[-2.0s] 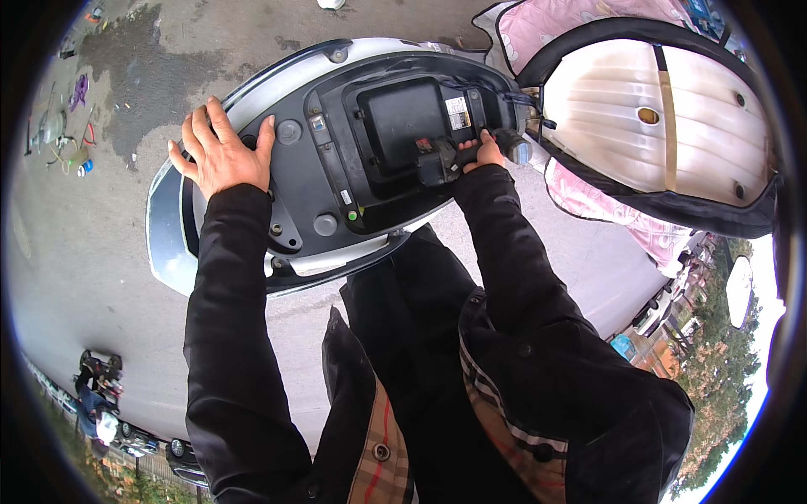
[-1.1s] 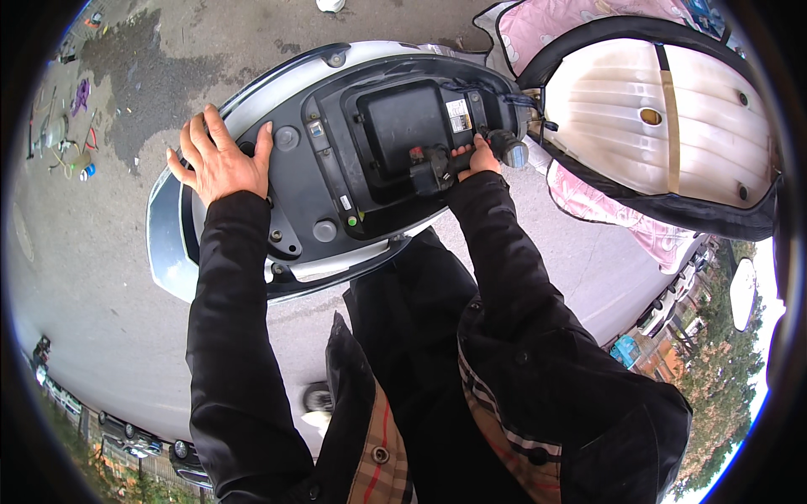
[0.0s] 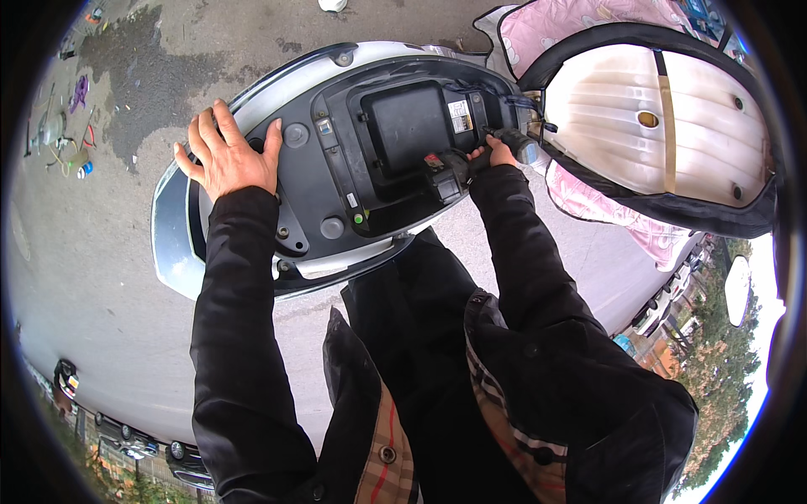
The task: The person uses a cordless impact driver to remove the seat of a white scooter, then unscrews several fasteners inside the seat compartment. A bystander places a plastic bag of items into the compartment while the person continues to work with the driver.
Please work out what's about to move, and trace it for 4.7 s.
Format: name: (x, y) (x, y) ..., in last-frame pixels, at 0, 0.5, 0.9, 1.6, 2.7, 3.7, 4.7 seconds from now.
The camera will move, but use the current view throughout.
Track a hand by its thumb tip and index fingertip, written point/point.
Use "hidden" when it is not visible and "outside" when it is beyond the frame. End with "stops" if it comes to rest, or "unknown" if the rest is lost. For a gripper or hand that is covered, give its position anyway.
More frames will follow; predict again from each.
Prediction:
blue and black cordless impact driver: (480, 161) (481, 157) (482, 155) (487, 155) (541, 319) (526, 350) (493, 332)
right hand: (487, 136)/(486, 140) (484, 135)/(482, 137) (487, 135)/(485, 140) (492, 132)/(490, 138) (528, 350)/(533, 323) (514, 366)/(520, 350) (486, 338)/(484, 320)

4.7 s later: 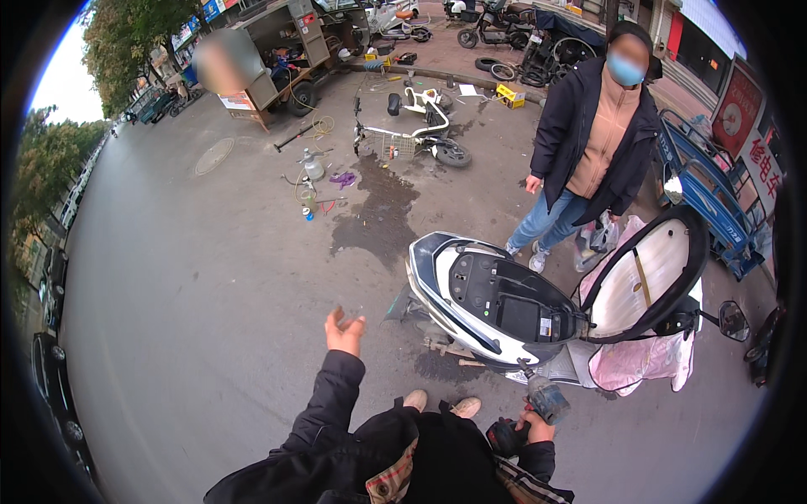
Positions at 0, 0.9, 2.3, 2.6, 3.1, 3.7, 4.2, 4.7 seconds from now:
blue and black cordless impact driver: (532, 413) (539, 383) (476, 321) (470, 316) (454, 314) (388, 295) (417, 279) (487, 292)
left hand: (361, 319)/(339, 308) (412, 329)/(409, 319) (489, 339)/(491, 321) (483, 328)/(480, 310) (470, 312)/(468, 300) (400, 281)/(400, 274) (426, 264)/(428, 257) (500, 301)/(501, 288)
right hand: (526, 413)/(528, 401) (529, 388)/(532, 383) (480, 351)/(500, 315) (477, 349)/(493, 309) (508, 352)/(509, 334) (516, 308)/(528, 282) (583, 347)/(606, 328) (614, 358)/(639, 351)

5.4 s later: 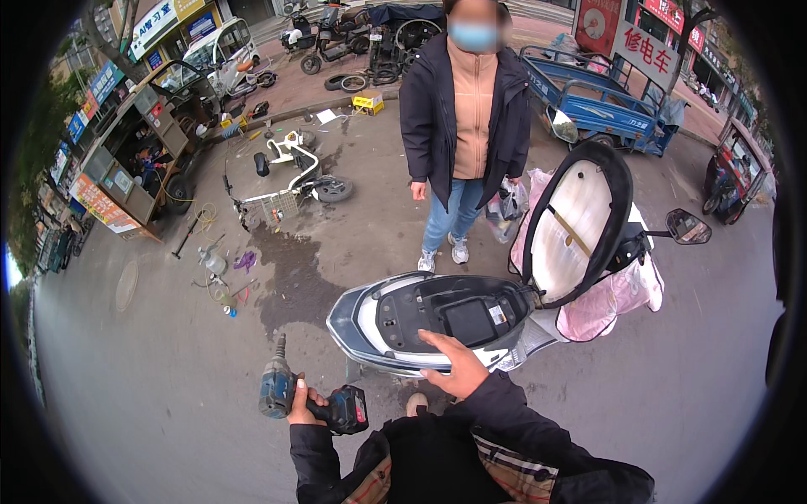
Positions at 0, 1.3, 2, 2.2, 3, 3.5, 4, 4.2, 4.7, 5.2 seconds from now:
blue and black cordless impact driver: (305, 398) (338, 385) (347, 379) (355, 368) (383, 342) (343, 345) (348, 343) (373, 329) (386, 332) (406, 346)
left hand: (299, 380)/(302, 375) (321, 369)/(334, 362) (341, 359)/(348, 353) (360, 355)/(358, 343) (397, 340)/(394, 324) (308, 350)/(332, 294) (378, 350)/(362, 313) (392, 329)/(384, 303) (406, 323)/(401, 310) (433, 358)/(425, 345)
right hand: (427, 372)/(425, 332) (414, 384)/(408, 328) (411, 385)/(409, 369) (409, 383)/(407, 365) (471, 347)/(476, 316) (545, 322)/(564, 234) (458, 379)/(478, 287) (449, 333)/(458, 314) (486, 342)/(502, 315) (430, 386)/(433, 339)

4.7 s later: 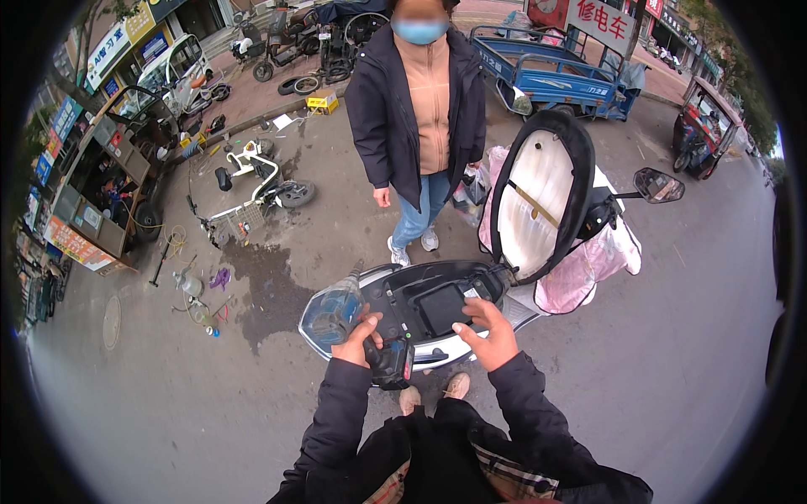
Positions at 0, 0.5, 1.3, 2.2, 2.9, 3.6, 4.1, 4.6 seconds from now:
blue and black cordless impact driver: (356, 331) (377, 344) (319, 390) (318, 399) (352, 384) (383, 374) (416, 391) (397, 423)
left hand: (373, 320)/(368, 307) (406, 352)/(396, 340) (335, 386)/(327, 374) (331, 392)/(325, 376) (365, 377)/(359, 363) (411, 394)/(377, 361) (395, 411)/(375, 379) (376, 423)/(372, 408)
right hand: (457, 330)/(470, 299) (408, 381)/(403, 333) (519, 288)/(517, 244) (469, 392)/(450, 379) (499, 337)/(500, 313) (401, 398)/(388, 362) (410, 404)/(405, 389) (400, 429)/(392, 413)

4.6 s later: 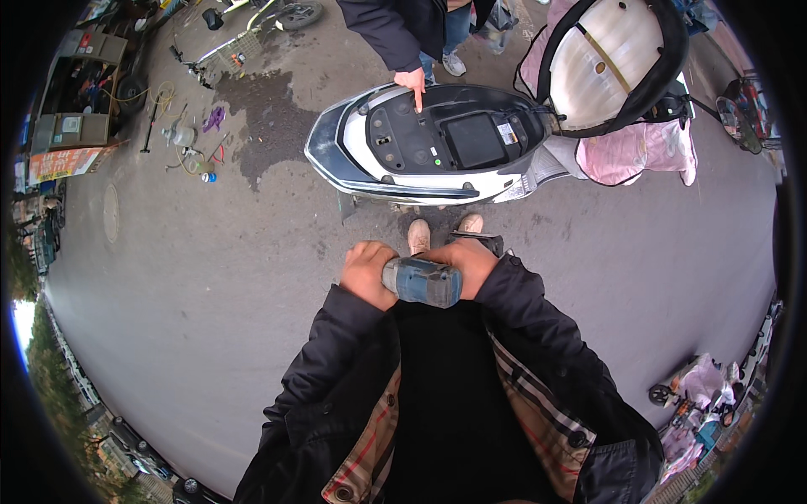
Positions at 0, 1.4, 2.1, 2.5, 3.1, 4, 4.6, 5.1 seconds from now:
blue and black cordless impact driver: (426, 278) (443, 245) (386, 321) (382, 318) (382, 326) (393, 322) (388, 322) (381, 319)
left hand: (400, 277)/(396, 257) (452, 275)/(420, 250) (400, 328)/(376, 330) (395, 324)/(372, 325) (394, 324)/(380, 328) (401, 325)/(386, 323) (396, 332)/(382, 330) (392, 322)/(376, 320)
right hand: (431, 288)/(422, 264) (456, 190)/(433, 160) (485, 213)/(485, 213) (539, 221)/(536, 218) (635, 150)/(642, 137) (661, 42)/(671, 43) stops

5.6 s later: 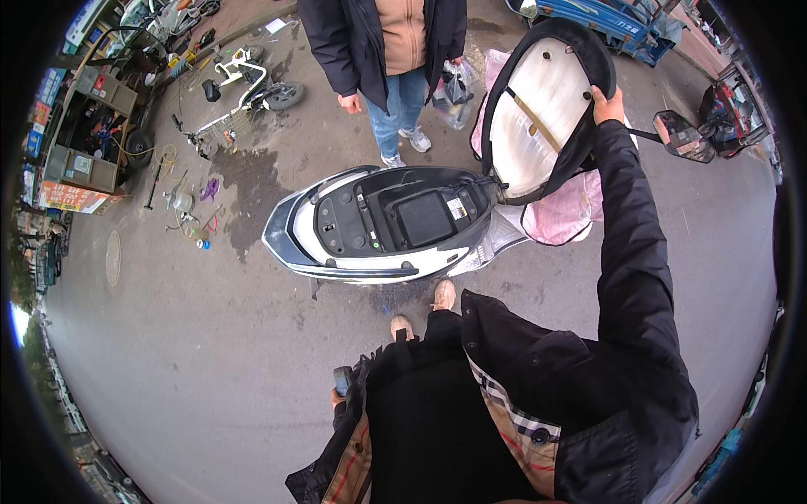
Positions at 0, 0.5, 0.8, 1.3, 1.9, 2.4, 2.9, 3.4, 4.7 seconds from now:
blue and black cordless impact driver: (344, 379) (344, 384) (344, 395) (343, 402) (340, 398) (342, 401) (344, 400) (344, 396) (338, 386)
left hand: (354, 385)/(339, 381) (347, 388)/(338, 384) (345, 397)/(339, 393) (343, 407)/(338, 401) (343, 402)/(336, 394) (345, 404)/(336, 397) (351, 407)/(337, 401) (349, 402)/(336, 398) (344, 389)/(334, 385)
right hand: (593, 88)/(609, 82) (465, 131)/(467, 101) (451, 181)/(452, 155) (437, 264)/(435, 235) (431, 249)/(439, 219) (450, 152)/(463, 128) (425, 268)/(428, 243) (449, 284)/(443, 273) (440, 279)/(438, 264)

